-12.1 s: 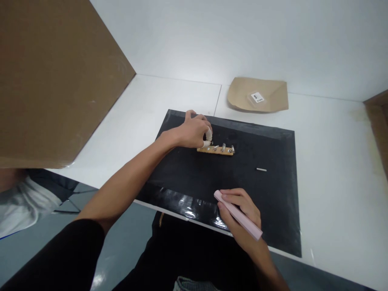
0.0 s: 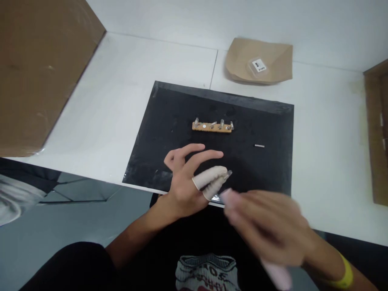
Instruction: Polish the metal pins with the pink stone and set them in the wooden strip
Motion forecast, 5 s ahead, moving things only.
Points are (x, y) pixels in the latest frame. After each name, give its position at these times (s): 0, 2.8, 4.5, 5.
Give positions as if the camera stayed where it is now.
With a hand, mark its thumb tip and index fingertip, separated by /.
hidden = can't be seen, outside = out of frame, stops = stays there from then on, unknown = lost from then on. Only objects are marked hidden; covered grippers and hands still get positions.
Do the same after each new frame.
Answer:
pink polishing stone: (258, 241) (329, 205) (294, 226) hidden
left hand: (220, 172)/(223, 172) (223, 173)/(226, 171) (225, 172)/(230, 167) (226, 173)/(230, 170)
right hand: (245, 193)/(246, 188) (229, 206)/(224, 192) (233, 207)/(230, 192) unknown

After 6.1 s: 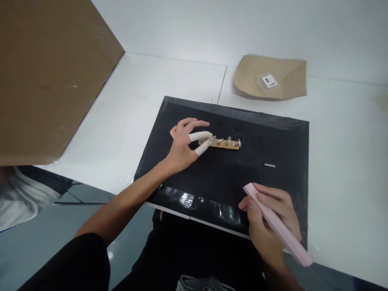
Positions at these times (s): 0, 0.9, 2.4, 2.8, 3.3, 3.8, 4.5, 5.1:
pink polishing stone: (278, 224) (274, 219) (257, 219) (257, 218) (256, 218) (254, 220) (250, 217) (248, 216)
left hand: (208, 140)/(212, 137) (209, 140)/(212, 137) (204, 138)/(216, 137) (201, 132)/(212, 138) (203, 134)/(208, 138) (213, 132)/(206, 135) (210, 145)/(212, 139) (209, 149)/(215, 134)
right hand: (248, 198)/(253, 197) (246, 200)/(251, 196) (237, 201)/(236, 198) (235, 201)/(234, 197) (235, 201)/(234, 198) (233, 203)/(232, 198) (231, 202)/(229, 198) (228, 203)/(227, 198)

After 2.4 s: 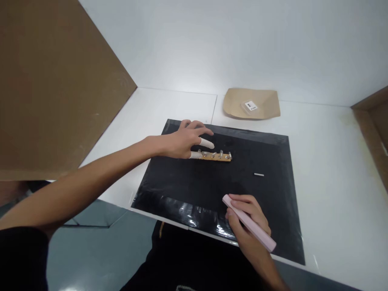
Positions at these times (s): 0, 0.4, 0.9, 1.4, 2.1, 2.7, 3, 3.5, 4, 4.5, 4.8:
pink polishing stone: (249, 223) (248, 222) (247, 222) (245, 223) (242, 221) stops
small metal pin: (214, 154) (214, 154) (214, 154) (214, 154) (214, 154) (214, 154) hidden hidden hidden (201, 173) (205, 176)
left hand: (200, 152)/(211, 151) (198, 147)/(207, 152) (199, 149)/(204, 152) (208, 147)/(202, 150) (206, 158)/(208, 153) (206, 162)/(210, 149) (212, 155)/(211, 154) (212, 154)/(211, 158) (197, 180)/(199, 185) (199, 172)/(199, 174) (199, 179)/(203, 170)
right hand: (231, 208)/(229, 204) (229, 208)/(227, 203) (228, 208)/(226, 203) (227, 209)/(225, 204) (225, 209)/(222, 204) stops

